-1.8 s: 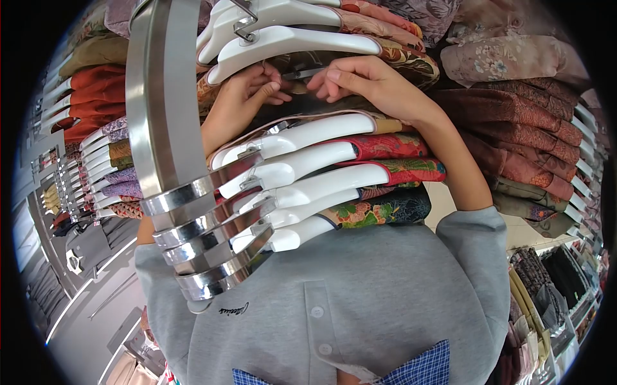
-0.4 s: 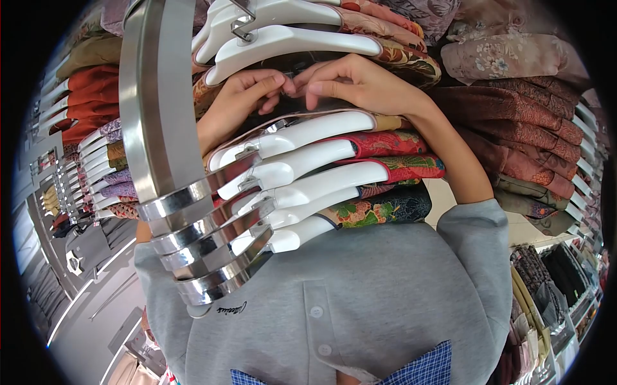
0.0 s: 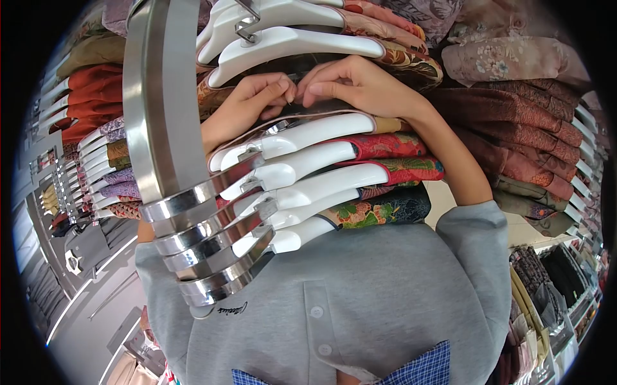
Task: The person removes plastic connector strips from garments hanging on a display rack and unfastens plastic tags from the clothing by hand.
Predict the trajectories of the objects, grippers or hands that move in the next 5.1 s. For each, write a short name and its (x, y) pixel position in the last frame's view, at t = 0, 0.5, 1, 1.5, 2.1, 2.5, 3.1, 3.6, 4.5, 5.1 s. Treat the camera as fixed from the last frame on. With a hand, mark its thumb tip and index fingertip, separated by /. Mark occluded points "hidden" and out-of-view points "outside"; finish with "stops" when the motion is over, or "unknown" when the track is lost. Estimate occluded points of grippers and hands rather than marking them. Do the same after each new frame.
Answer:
clear plastic connector strip: (294, 83) (295, 82) (289, 90) (300, 78) (297, 84) (301, 83) (293, 80) (306, 82) (307, 80) (311, 84)
left hand: (290, 85)/(292, 102) (289, 100)/(294, 90) (287, 106)/(288, 76) (282, 106)/(289, 59) (287, 97)/(295, 96) (290, 96)/(296, 88) (292, 96)/(293, 90) (296, 102)/(297, 94) (296, 100)/(303, 95) (302, 109)/(304, 108)
right hand: (313, 96)/(310, 103) (316, 90)/(317, 100) (318, 91)/(316, 107) (322, 74)/(320, 99) (337, 48)/(323, 73) (335, 51)/(323, 76) (329, 56)/(314, 72) (333, 54)/(318, 64) (332, 55)/(320, 66) (329, 63)/(320, 75)

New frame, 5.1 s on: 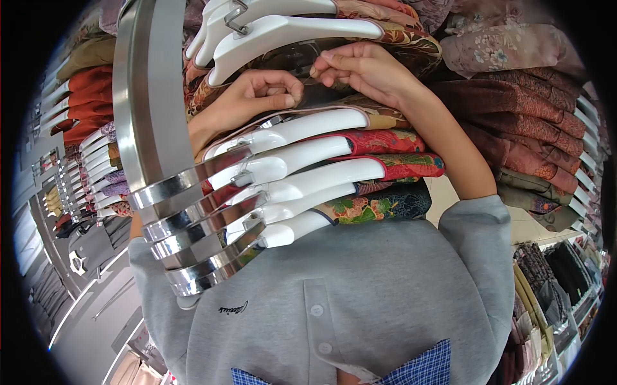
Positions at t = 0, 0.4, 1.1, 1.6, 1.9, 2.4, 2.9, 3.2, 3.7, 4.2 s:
tan garment on white hanger: (318, 122) (318, 122) (318, 122) (318, 122) (318, 122) (318, 122) (318, 122) (293, 104) (294, 72) (307, 63)
red patterned garment on white hanger: (319, 148) (319, 148) (319, 148) (319, 148) (319, 148) (319, 148) (319, 148) (319, 148) (288, 139) (313, 163)
clear plastic connector strip: (306, 77) (307, 74) (297, 76) (282, 60) (280, 65) (276, 84) (289, 72) hidden hidden hidden
left hand: (296, 102)/(299, 101) (295, 99)/(298, 98) (294, 97)/(273, 93) (277, 73)/(274, 51) (274, 75)/(265, 52) (262, 65)/(249, 49) (268, 86)/(270, 72) (209, 121)/(247, 94) (220, 112)/(215, 80) (245, 108)/(242, 91)
right hand: (323, 56)/(314, 68) (323, 54)/(314, 65) (319, 59)/(309, 71) (319, 62)/(311, 82) (307, 75)/(306, 90) (309, 91)/(308, 100) (326, 109)/(325, 118) (321, 99)/(318, 108) (320, 162)/(321, 165) (336, 167)/(330, 167)

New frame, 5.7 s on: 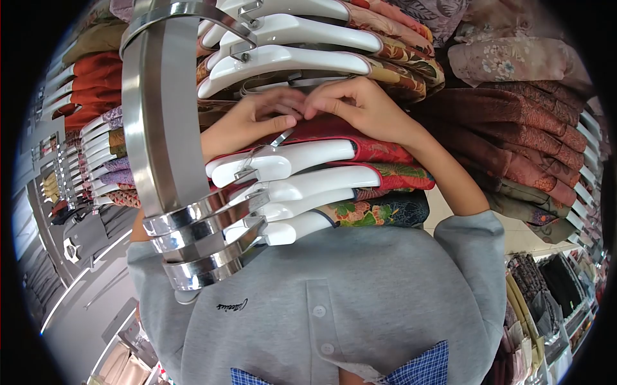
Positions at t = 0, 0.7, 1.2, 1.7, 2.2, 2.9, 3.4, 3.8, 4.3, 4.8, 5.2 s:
red patterned garment on white hanger: (318, 152) (318, 152) (320, 139) (292, 127) (319, 60) (318, 81) stops
clear plastic connector strip: (298, 106) (283, 106) (289, 95) (282, 84) hidden hidden hidden hidden hidden hidden hidden
clear plastic connector strip: (281, 138) (281, 138) (281, 138) (281, 138) (281, 138) (296, 102) (285, 100) (293, 112) (299, 115) (278, 104) (279, 116)
left hand: (299, 121)/(307, 101) (282, 91)/(300, 98) (270, 94)/(289, 92) (224, 175)/(231, 135) (216, 88)/(205, 69) (286, 114)/(286, 102) (274, 105)/(266, 100) (287, 118)/(285, 114) (298, 128)/(303, 117) (262, 107)/(274, 109) (294, 145)/(303, 123)
right hand: (316, 106)/(312, 115) (337, 91)/(328, 102) (341, 116)/(343, 116) (305, 113)/(307, 103) (329, 204)/(300, 191) (326, 108)/(329, 128) (327, 124)/(324, 123) (312, 141)/(318, 136) (324, 148)/(331, 141) (312, 148)/(315, 141) (328, 109)/(306, 124)

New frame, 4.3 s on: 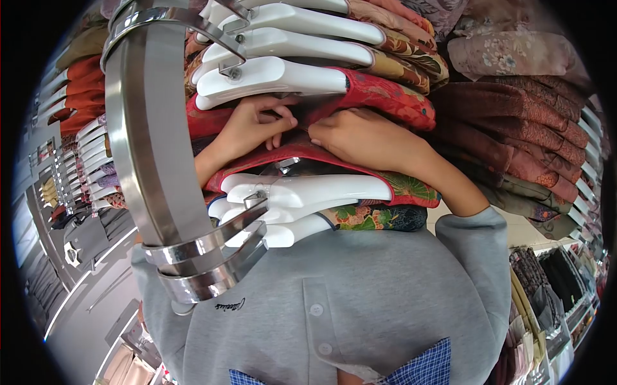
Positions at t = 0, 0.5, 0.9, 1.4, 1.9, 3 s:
clear plastic connector strip: (295, 112) (273, 101) (275, 114) (273, 104) (264, 106) (301, 98)
left hand: (294, 125)/(299, 114) (256, 106)/(269, 107) (290, 144)/(299, 120) (281, 127)/(284, 120) (275, 130)/(278, 107) (293, 140)/(288, 116)
right hand: (321, 145)/(329, 138) (309, 146)/(312, 139) (324, 106)/(302, 122) (316, 122)/(302, 127) (308, 128)/(294, 123) (397, 83)/(330, 71)

